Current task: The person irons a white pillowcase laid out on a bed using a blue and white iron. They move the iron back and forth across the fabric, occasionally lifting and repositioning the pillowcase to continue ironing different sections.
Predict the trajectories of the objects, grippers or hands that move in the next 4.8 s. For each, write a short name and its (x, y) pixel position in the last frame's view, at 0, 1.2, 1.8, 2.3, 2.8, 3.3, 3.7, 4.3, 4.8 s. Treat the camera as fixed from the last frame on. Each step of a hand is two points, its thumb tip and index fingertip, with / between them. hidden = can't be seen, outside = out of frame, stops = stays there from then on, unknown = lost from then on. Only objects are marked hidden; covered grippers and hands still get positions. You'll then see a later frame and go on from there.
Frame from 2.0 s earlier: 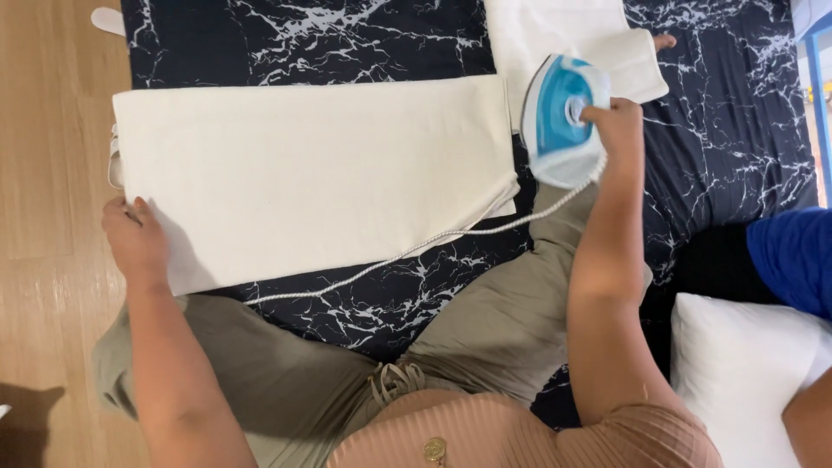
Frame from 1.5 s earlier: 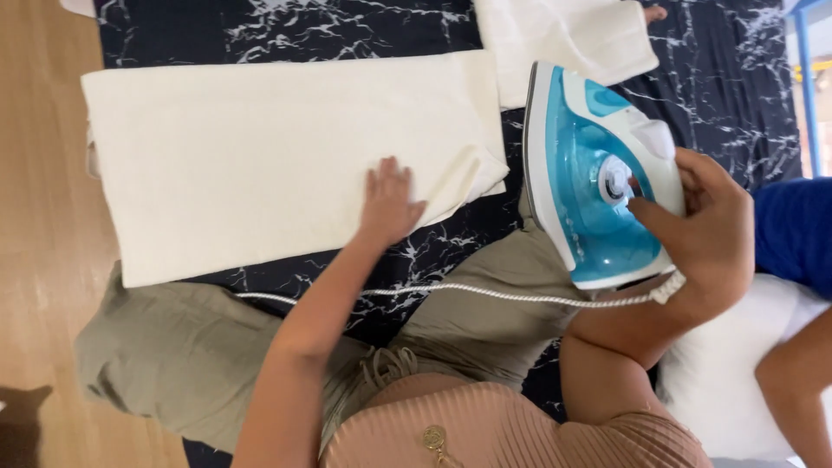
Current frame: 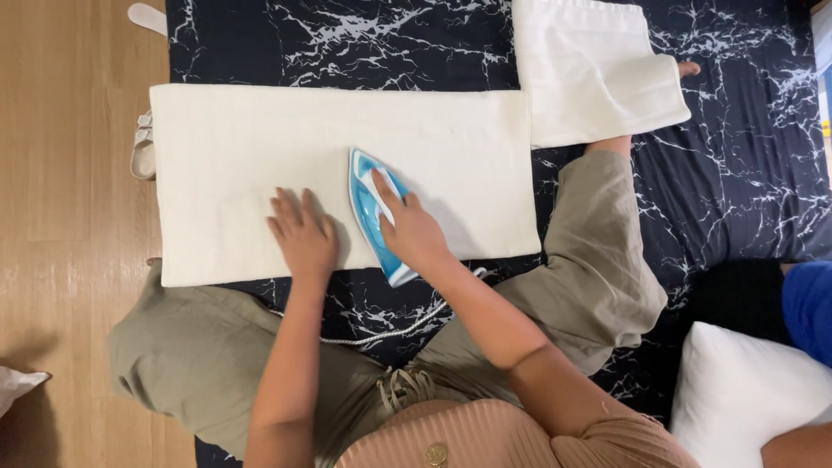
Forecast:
blue and white iron: (381, 214) (393, 159) (432, 200) (427, 155) (446, 183) (466, 187) (492, 143) (515, 134) (525, 196)
left hand: (321, 220)/(299, 189) (311, 219)/(298, 197) (304, 216)/(291, 193) (305, 215)/(292, 192) (300, 214)/(288, 192) (299, 216)/(286, 196) (302, 212)/(290, 192) (299, 209)/(290, 189) (296, 209)/(284, 189)
right hand: (382, 213)/(374, 170) (387, 152)/(385, 106) (436, 193)/(433, 145) (426, 139)/(435, 93) (451, 174)/(455, 126) (473, 174)/(492, 135) (506, 127)/(520, 86) (532, 121)/(545, 78) (533, 185)/(549, 143)

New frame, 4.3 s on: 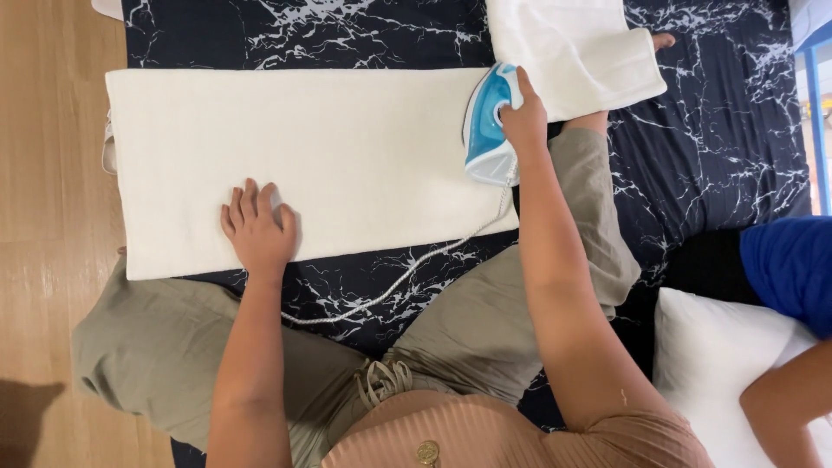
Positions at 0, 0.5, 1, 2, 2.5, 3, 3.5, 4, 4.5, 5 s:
blue and white iron: (495, 126) (506, 188) (377, 204) (313, 194) (292, 183) (308, 223) (251, 159) (299, 247) (198, 165) (286, 257)
left hand: (281, 207)/(271, 187) (278, 207)/(265, 187) (249, 230)/(229, 204) (175, 233)/(140, 229) (160, 233)/(125, 228) (162, 234)/(128, 231) (161, 234)/(127, 229) (153, 237)/(139, 242) (148, 243)/(149, 254) (145, 243)/(141, 255)
right hand: (512, 112)/(524, 68) (513, 177)/(528, 134) (377, 203)/(369, 159) (306, 194)/(287, 150) (288, 176)/(259, 133) (300, 235)/(276, 187) (245, 152)/(202, 102) (302, 255)/(255, 226) (183, 155)/(138, 108) (294, 264)/(235, 239)

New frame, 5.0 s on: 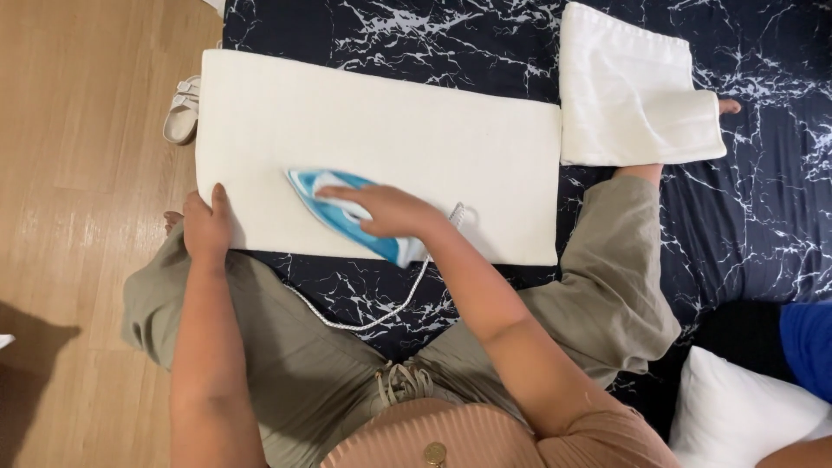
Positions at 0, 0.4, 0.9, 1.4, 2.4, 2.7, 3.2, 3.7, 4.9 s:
blue and white iron: (356, 213) (329, 210) (334, 232) (347, 233) (383, 240) (356, 163) (394, 184) (395, 152) (422, 169)
left hand: (216, 186)/(207, 198) (210, 182)/(205, 197) (203, 175)/(201, 187) (267, 188)/(235, 171) (310, 195)/(292, 168) (310, 194)/(292, 166) (308, 191)/(291, 163) (308, 189)/(290, 162) (381, 193)/(370, 166)
right hand: (362, 221)/(314, 188) (341, 216)/(280, 204) (347, 242)/(287, 233) (339, 245)/(313, 201) (377, 248)/(364, 205) (351, 154)/(345, 107) (391, 180)/(383, 136) (393, 141)/(390, 95) (420, 159)/(423, 113)

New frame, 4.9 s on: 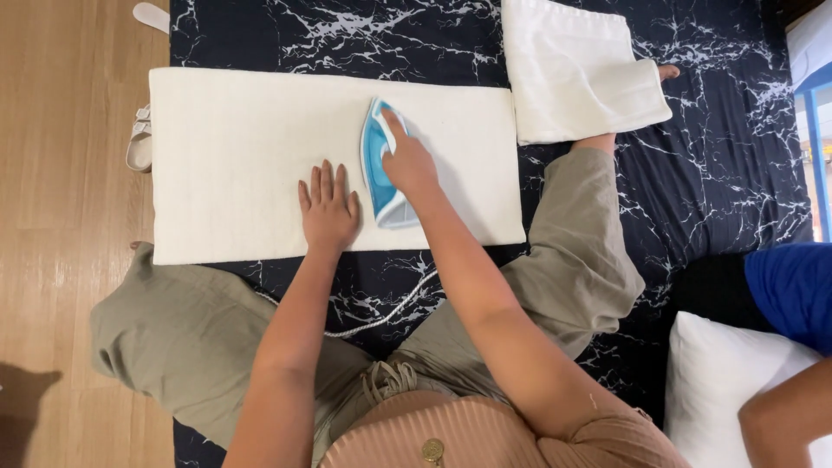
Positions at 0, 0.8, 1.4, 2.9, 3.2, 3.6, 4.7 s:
blue and white iron: (390, 164) (440, 215) (440, 182) (469, 219) (486, 215) (455, 252) (468, 152)
left hand: (355, 193)/(342, 169) (358, 192)/(343, 167) (357, 187)/(341, 162) (354, 189)/(340, 163) (356, 186)/(342, 161) (355, 186)/(340, 159) (396, 201)/(382, 171)
right hand: (387, 154)/(384, 110) (440, 210)/(445, 170) (435, 175)/(441, 135) (493, 201)/(514, 184) (514, 198)/(531, 181) (477, 229)/(487, 209) (467, 146)/(479, 101)

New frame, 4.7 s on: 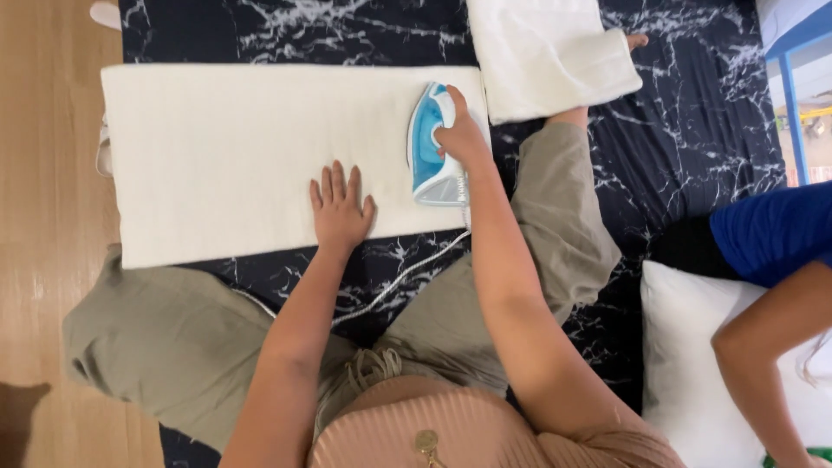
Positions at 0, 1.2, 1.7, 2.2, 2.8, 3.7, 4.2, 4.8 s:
blue and white iron: (439, 147) (366, 164) (376, 177) (356, 152) (345, 165) (352, 211) (324, 183) (384, 213)
left hand: (372, 201)/(357, 172) (292, 210)/(279, 186) (290, 203)/(278, 180) (290, 203)/(279, 181) (290, 206)/(278, 184) (289, 209)/(275, 185) (290, 208)/(260, 183) (262, 230)/(242, 207)
right hand: (438, 141)/(447, 94) (368, 159)/(351, 110) (381, 174)/(351, 132) (369, 147)/(328, 113) (361, 164)/(311, 134) (369, 208)/(329, 166) (333, 176)/(316, 153) (400, 210)/(392, 189)

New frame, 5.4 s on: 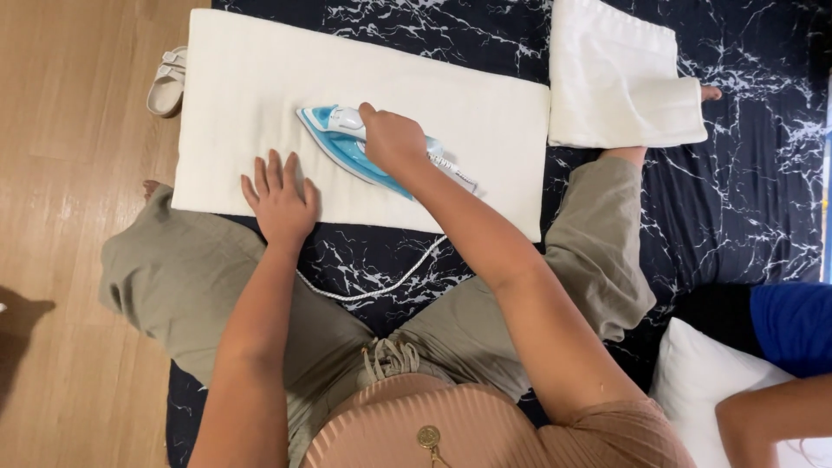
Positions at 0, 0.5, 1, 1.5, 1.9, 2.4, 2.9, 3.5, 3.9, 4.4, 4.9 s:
blue and white iron: (368, 148) (414, 207) (389, 197) (379, 202) (377, 193) (332, 146) (396, 194) (336, 115) (379, 171) (393, 204) (351, 123)
left hand: (306, 180)/(292, 155) (301, 180)/(293, 156) (295, 178)/(288, 156) (294, 177)/(283, 153) (294, 178)/(284, 155) (289, 177)/(280, 153) (293, 181)/(283, 158) (292, 182)/(283, 159) (288, 182)/(278, 158) (326, 195)/(320, 165) (324, 190)/(319, 160)
right hand: (374, 144)/(370, 127) (428, 208)/(416, 184) (403, 200)/(390, 180) (382, 199)/(376, 183) (387, 195)/(382, 181) (334, 134)/(330, 111) (411, 197)/(409, 175) (341, 102)/(339, 71) (382, 166)/(386, 130) (380, 187)/(393, 153) (336, 95)/(344, 61)

